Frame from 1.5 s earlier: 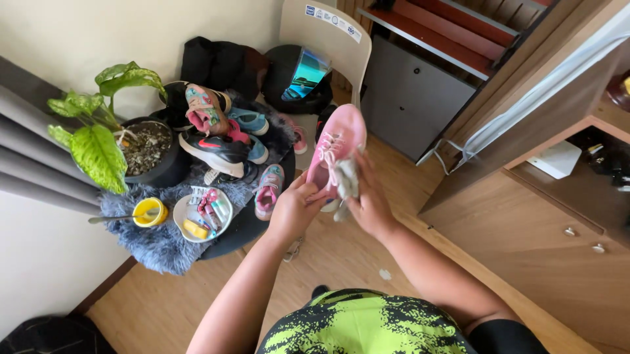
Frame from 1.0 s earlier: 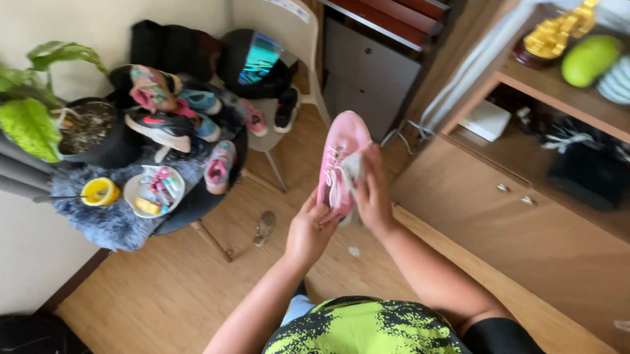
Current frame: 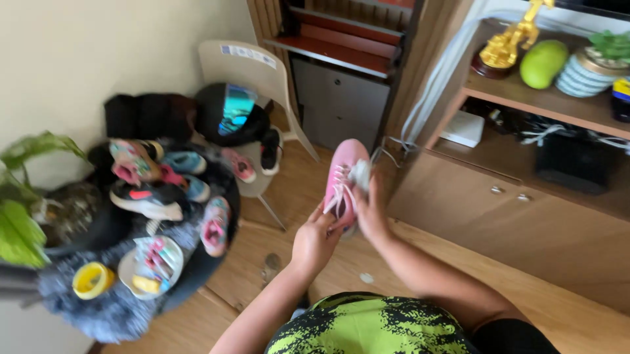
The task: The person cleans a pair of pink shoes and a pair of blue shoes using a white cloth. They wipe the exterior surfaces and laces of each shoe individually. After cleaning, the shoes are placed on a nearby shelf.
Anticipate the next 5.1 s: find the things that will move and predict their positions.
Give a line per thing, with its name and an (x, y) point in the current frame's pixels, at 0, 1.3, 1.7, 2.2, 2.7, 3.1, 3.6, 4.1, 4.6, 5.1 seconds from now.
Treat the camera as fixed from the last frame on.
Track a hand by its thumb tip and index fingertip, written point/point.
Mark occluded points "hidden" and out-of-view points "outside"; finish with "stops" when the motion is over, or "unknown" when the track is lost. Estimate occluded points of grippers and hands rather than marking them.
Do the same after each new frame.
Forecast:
pink lace-up sneaker: (344, 182) (267, 155) (289, 162) (278, 178) (287, 157) (285, 155) (277, 170) (265, 175) (273, 169) (275, 152)
white cloth: (360, 177) (288, 171) (306, 150) (287, 143) (270, 151) (261, 159) (279, 137) (277, 146) (287, 139) (274, 155)
left hand: (344, 231)/(336, 221) (255, 145)/(262, 155) (281, 182)/(273, 164) (272, 170)/(269, 184) (261, 174)/(279, 173) (256, 172)/(277, 170) (258, 172)/(278, 170) (274, 202)/(280, 184) (274, 191)/(277, 173) (258, 178)/(256, 175)
right hand: (347, 186)/(364, 166) (281, 194)/(294, 157) (314, 168)/(307, 145) (295, 165)/(278, 143) (269, 167)/(264, 149) (269, 179)/(255, 169) (280, 142)/(275, 140) (282, 148)/(275, 149) (278, 141)/(291, 128) (282, 181)/(266, 147)

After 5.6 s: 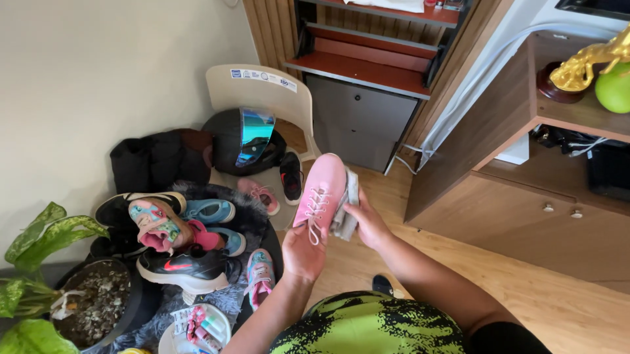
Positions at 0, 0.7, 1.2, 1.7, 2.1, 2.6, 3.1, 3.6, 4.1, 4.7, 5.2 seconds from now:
pink lace-up sneaker: (321, 195) (305, 190) (311, 188) (323, 179) (333, 177) (357, 147) (405, 80) (411, 67) (402, 75) (398, 80) (395, 83)
white cloth: (346, 206) (326, 212) (329, 211) (334, 210) (326, 197) (377, 184) (425, 119) (417, 105) (405, 106) (407, 99) (407, 101)
left hand: (302, 225)/(301, 226) (326, 237)/(326, 220) (328, 235)/(331, 218) (343, 234)/(332, 221) (334, 227)/(328, 229) (379, 194)/(371, 186) (422, 120)/(420, 98) (406, 98)/(412, 89) (387, 111)/(389, 90) (393, 118)/(395, 105) (394, 114)/(392, 94)
right hand: (340, 205)/(354, 177) (330, 234)/(322, 214) (333, 236)/(325, 215) (336, 232)/(330, 209) (334, 219)/(318, 207) (362, 218)/(371, 183) (400, 142)/(420, 115) (398, 120)/(415, 100) (391, 119)/(403, 103) (395, 108)/(407, 92) (398, 106)/(410, 91)

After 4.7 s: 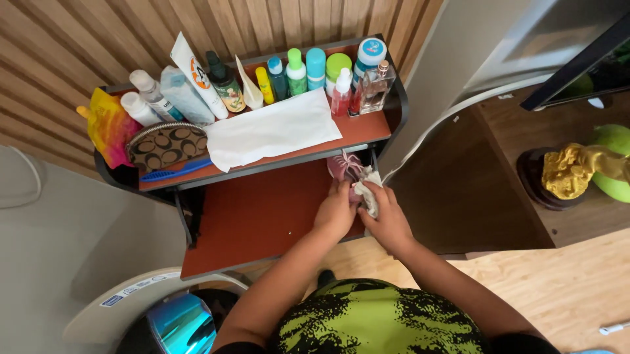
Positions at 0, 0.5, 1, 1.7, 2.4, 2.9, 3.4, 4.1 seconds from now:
pink lace-up sneaker: (345, 172) (344, 176) (347, 178) (358, 179) stops
white cloth: (368, 193) (367, 188) (370, 184) (381, 186) (372, 295) outside outside outside
left hand: (356, 205)/(349, 183) (356, 202)/(340, 173) (362, 203)/(341, 174) (365, 216)/(355, 183) (366, 313)/(345, 290) outside outside outside
right hand: (359, 211)/(363, 181) (359, 198)/(364, 171) (361, 199)/(367, 171) (376, 221)/(376, 185) (379, 326)/(370, 307) outside outside outside

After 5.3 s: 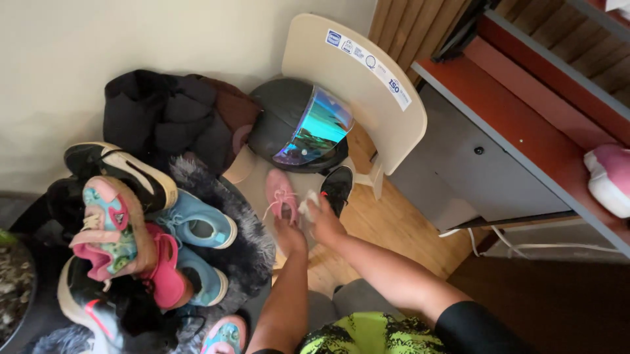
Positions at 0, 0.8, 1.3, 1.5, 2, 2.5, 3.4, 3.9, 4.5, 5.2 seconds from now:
pink lace-up sneaker: (281, 197) (294, 200) (244, 266) (220, 266) (233, 292) (240, 296) (287, 319) (239, 324) (282, 285) (258, 275)
white cloth: (308, 206) (307, 274) (277, 330) outside (274, 333) (282, 345) outside (308, 327) (314, 300) (263, 353)
left hand: (276, 218)/(271, 216) (297, 259)/(256, 215) (215, 326)/(194, 286) (193, 326)/(167, 291) outside outside outside outside outside/(284, 341) (237, 300)/(244, 317)
right hand: (312, 226)/(308, 200) (300, 244)/(310, 218) (298, 332)/(291, 310) (310, 353)/(301, 343) (259, 351)/outside outside outside outside/(298, 350) (292, 318)/(303, 321) (250, 338)/(262, 337)

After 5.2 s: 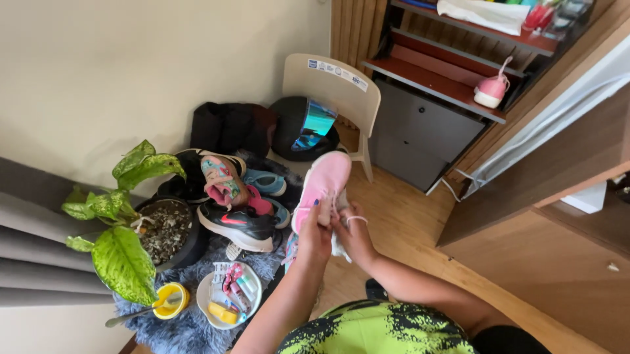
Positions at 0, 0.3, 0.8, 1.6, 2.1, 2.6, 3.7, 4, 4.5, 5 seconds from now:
pink lace-up sneaker: (321, 189) (301, 200) (329, 202) (337, 195) (350, 203) (343, 189) (310, 85) (317, 91) (317, 78) (318, 74)
white cloth: (340, 231) (400, 236) (382, 221) (351, 195) (378, 216) hidden (335, 103) (324, 70) (325, 74) (347, 111)
left hand: (315, 197)/(321, 211) (299, 206)/(295, 226) (325, 232)/(329, 215) (333, 208)/(334, 213) (353, 232)/(349, 231) (350, 205)/(343, 211) (316, 100)/(317, 101) (317, 101)/(319, 103) (317, 91)/(316, 89) (307, 77)/(307, 79)
right hand: (328, 223)/(336, 221) (379, 247)/(370, 229) (312, 224)/(299, 220) (356, 200)/(352, 181) (376, 189)/(364, 186) (367, 165)/(363, 170) (339, 112)/(327, 98) (330, 73)/(320, 64) (329, 84)/(319, 74) (338, 83)/(325, 82)

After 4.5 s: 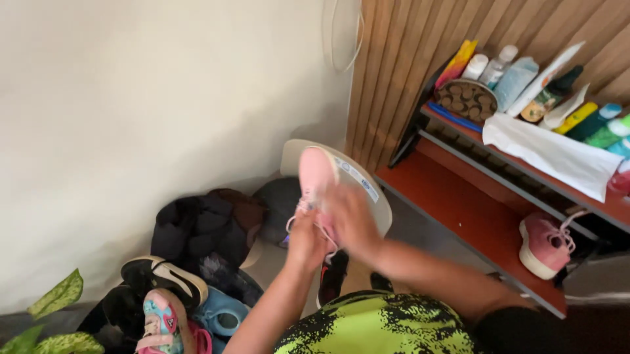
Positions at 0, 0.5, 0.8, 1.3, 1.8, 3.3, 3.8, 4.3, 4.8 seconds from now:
pink lace-up sneaker: (317, 187) (317, 187) (317, 179) (326, 181) (320, 185) (318, 230) (313, 227) (306, 223) (314, 218)
white cloth: (323, 197) (347, 241) (349, 232) (366, 235) hidden (347, 212) (339, 225) (332, 218) (353, 219)
left hand: (314, 204)/(314, 200) (300, 193)/(301, 196) (297, 199)/(305, 184) (346, 234)/(343, 204) (339, 222)/(339, 218) (326, 231)/(325, 244) (311, 230)/(315, 233) (291, 222)/(299, 226) (321, 225)/(321, 227)
right hand: (326, 210)/(315, 196) (339, 207)/(327, 189) (332, 211)/(332, 179) (342, 195)/(337, 183) (343, 205)/(331, 189) (333, 200)/(350, 172) (339, 233)/(334, 216) (343, 232)/(328, 214) (340, 228)/(341, 206)

